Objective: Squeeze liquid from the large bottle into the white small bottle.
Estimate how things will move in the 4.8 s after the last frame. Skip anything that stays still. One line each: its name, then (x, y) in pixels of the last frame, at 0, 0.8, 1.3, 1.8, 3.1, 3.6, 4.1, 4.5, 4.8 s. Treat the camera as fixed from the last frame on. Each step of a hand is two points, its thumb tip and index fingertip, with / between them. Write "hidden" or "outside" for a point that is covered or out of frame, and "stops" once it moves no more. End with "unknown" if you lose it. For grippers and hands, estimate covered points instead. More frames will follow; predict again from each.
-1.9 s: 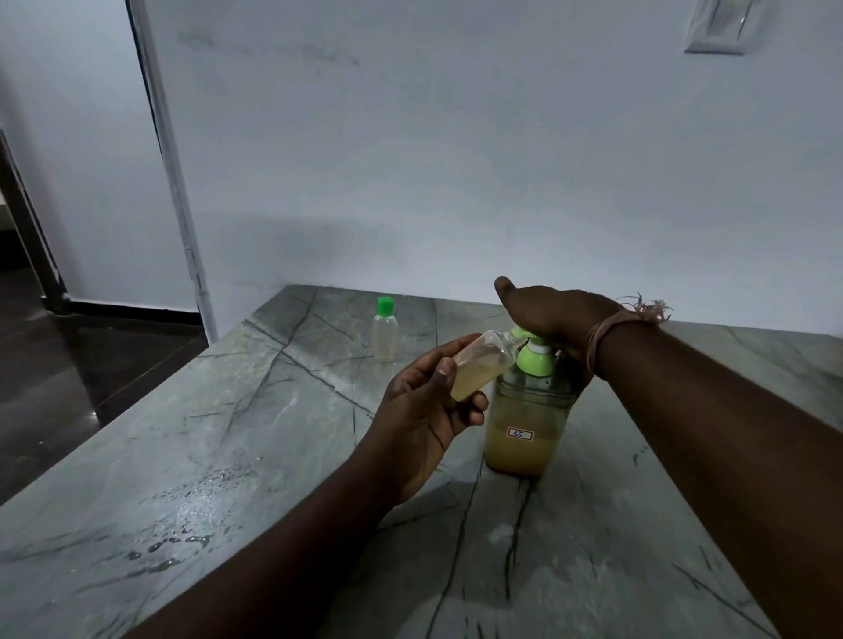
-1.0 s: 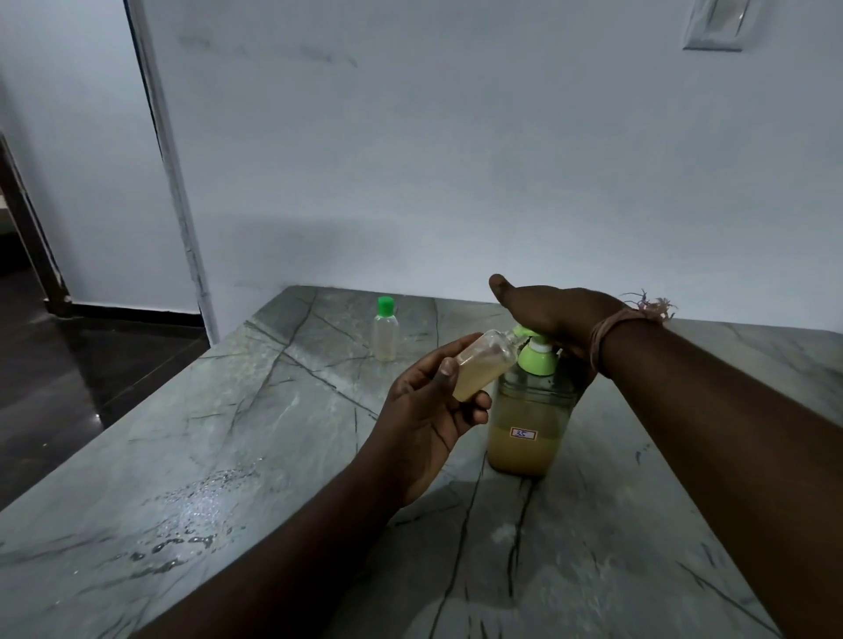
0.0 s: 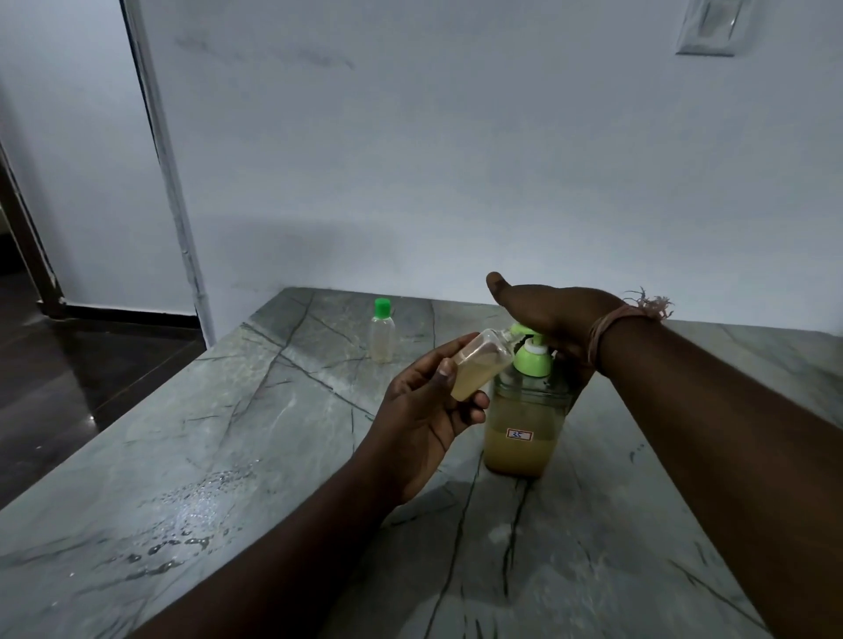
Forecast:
right hand: (491, 272)/(514, 294) (493, 265)/(510, 295) (498, 268)/(515, 295) (490, 272)/(511, 298) (485, 264)/(511, 307) (477, 270)/(509, 311) (482, 269)/(512, 307) stops

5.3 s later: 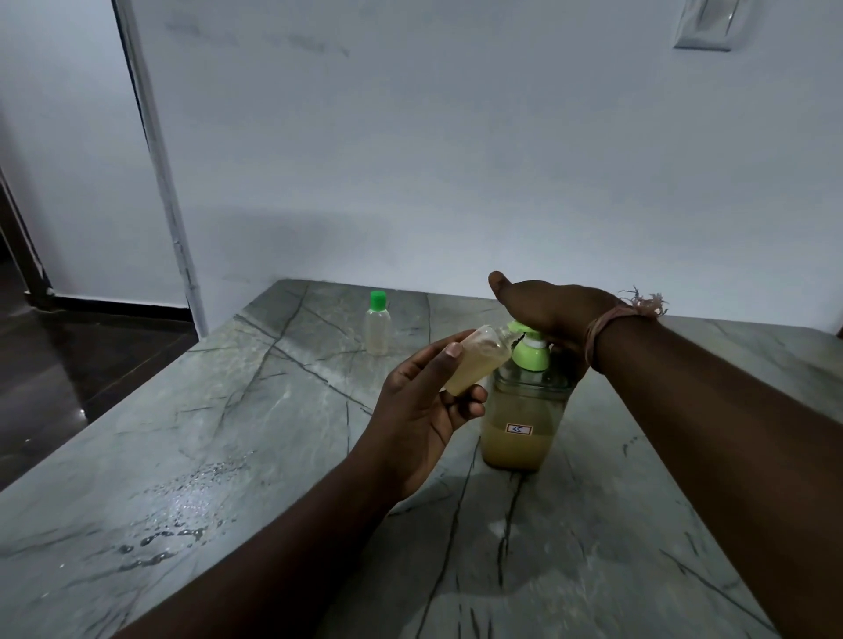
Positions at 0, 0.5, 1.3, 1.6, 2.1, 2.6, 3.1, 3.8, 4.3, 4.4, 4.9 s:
right hand: (495, 270)/(515, 293) (482, 274)/(504, 294) (478, 265)/(507, 306) (484, 272)/(504, 294) (481, 274)/(504, 295) (480, 272)/(505, 297) (483, 278)/(506, 297) (481, 266)/(505, 291) (489, 270)/(507, 293) (485, 263)/(506, 295) (484, 272)/(505, 291)

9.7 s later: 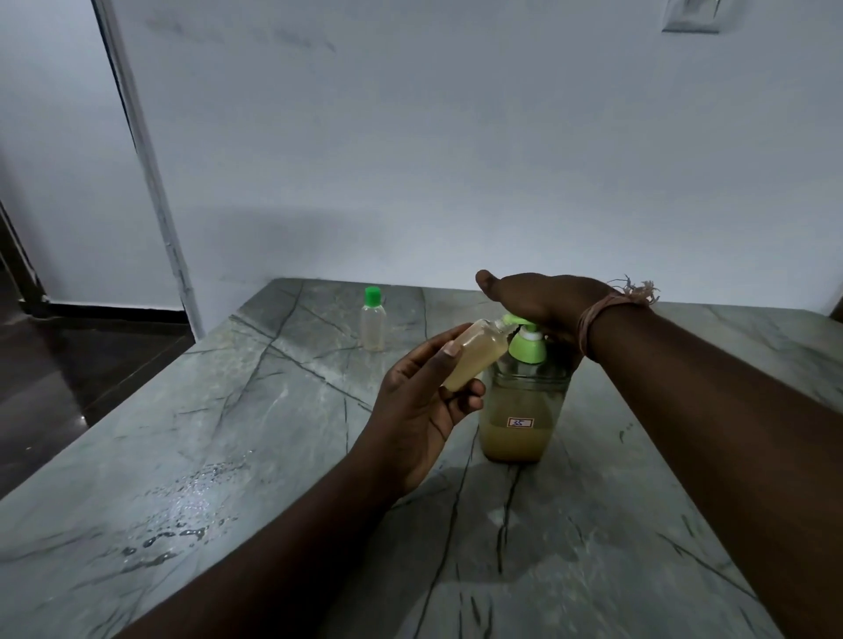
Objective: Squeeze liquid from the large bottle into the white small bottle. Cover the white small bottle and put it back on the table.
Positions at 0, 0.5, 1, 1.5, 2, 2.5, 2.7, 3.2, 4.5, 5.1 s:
small clear bottle (white-cap bottle): (474, 354) (474, 356) (476, 354) (475, 357) (474, 356) (476, 356) (478, 357) (479, 358) (326, 324) (340, 324)
left hand: (455, 353)/(477, 333) (457, 352)/(476, 332) (459, 353)/(478, 332) (458, 354)/(477, 332) (459, 355)/(478, 333) (459, 354)/(480, 334) (459, 356)/(480, 335) (460, 357)/(481, 336) (315, 321)/(323, 309) (331, 327)/(344, 316)
right hand: (480, 273)/(501, 290) (472, 275)/(497, 292) (475, 270)/(499, 290) (474, 261)/(500, 289) (477, 254)/(498, 286) (476, 252)/(500, 289) (479, 269)/(505, 295) (473, 267)/(501, 296) (385, 289)/(391, 303) (388, 392)/(408, 384)

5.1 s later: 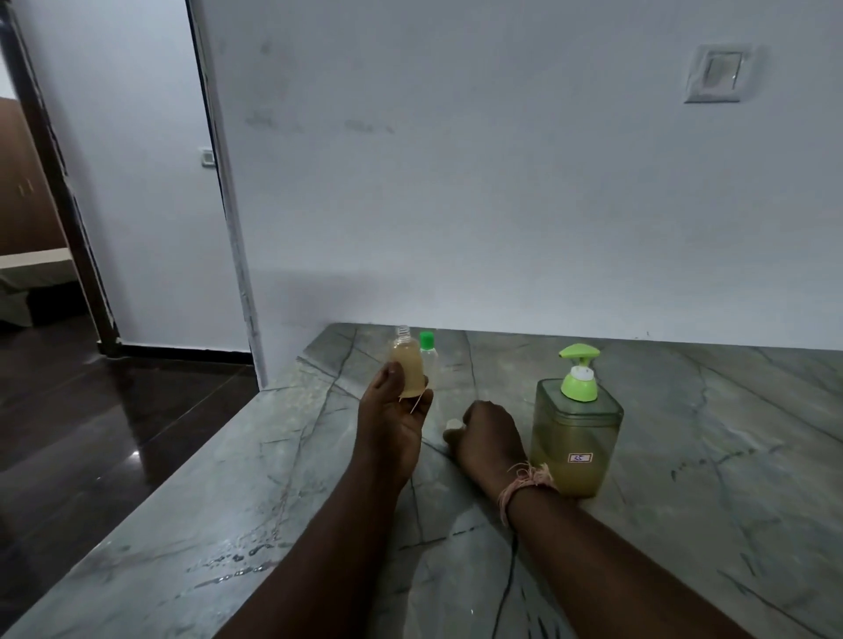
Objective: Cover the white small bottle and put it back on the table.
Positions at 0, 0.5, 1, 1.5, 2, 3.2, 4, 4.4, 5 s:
small clear bottle (white-cap bottle): (407, 365) (423, 368) (433, 370) (438, 371) (441, 371) (455, 381) (461, 371) (472, 355) (474, 358)
white bottle cap: (454, 427) (453, 361) (442, 329) (443, 338) (449, 334) hidden (468, 340) (478, 335) (477, 338)
left hand: (399, 367)/(410, 357) (422, 368)/(434, 353) (426, 368)/(436, 354) (438, 368)/(446, 354) (442, 369)/(451, 354) (461, 378)/(477, 377) (416, 363)/(443, 372) (412, 369)/(437, 375) (387, 369)/(413, 370)
right hand: (447, 427)/(464, 421) (445, 367)/(459, 361) (454, 328)/(431, 311) (427, 328)/(462, 348) (425, 302)/(463, 330) (442, 332)/(431, 350) (446, 366)/(465, 352) (459, 357)/(480, 349) (418, 348)/(443, 331)

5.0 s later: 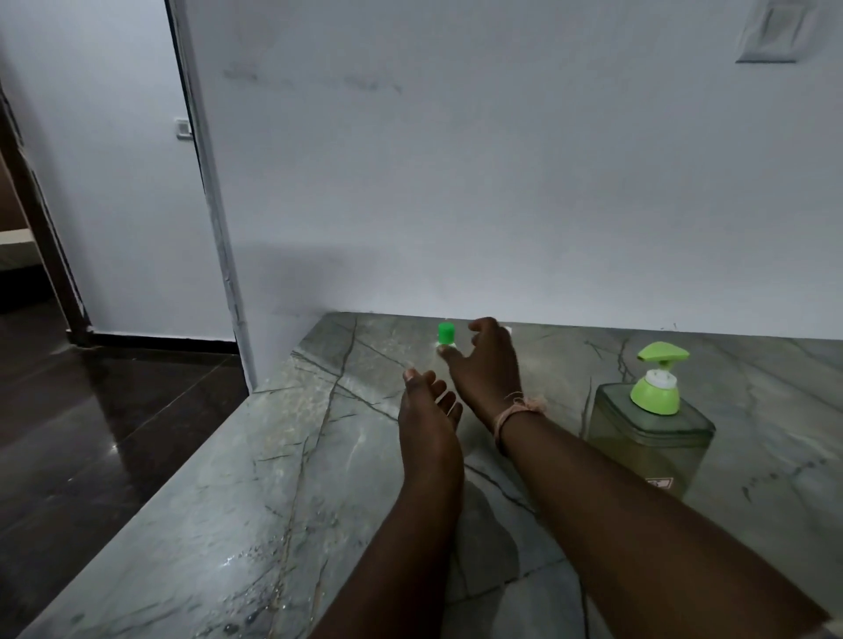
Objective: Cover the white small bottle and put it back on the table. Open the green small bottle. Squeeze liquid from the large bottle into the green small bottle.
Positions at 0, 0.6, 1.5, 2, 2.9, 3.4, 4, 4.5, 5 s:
small clear bottle (green-cap bottle): (447, 364) (455, 370) (477, 414) (477, 416) (477, 409) (467, 402) (470, 387) (520, 398) (556, 400)
green bottle cap: (447, 333) (460, 338) (507, 383) (515, 388) (531, 374) hidden hidden (537, 456) hidden
left hand: (409, 372)/(437, 372) (426, 391)/(420, 371) (466, 401)/(497, 447) (456, 396)/(491, 443) (449, 391)/(488, 437) (433, 372)/(482, 419) (447, 370)/(487, 404) (506, 377)/(532, 400) (546, 391)/(563, 404)
right hand: (441, 345)/(468, 324) (444, 366)/(458, 356) (493, 392)/(487, 380) (494, 394)/(494, 370) (523, 377)/(516, 341) (494, 426)/(497, 418) (504, 414)/(511, 394) (665, 332)/(664, 334) (686, 328)/(648, 352)

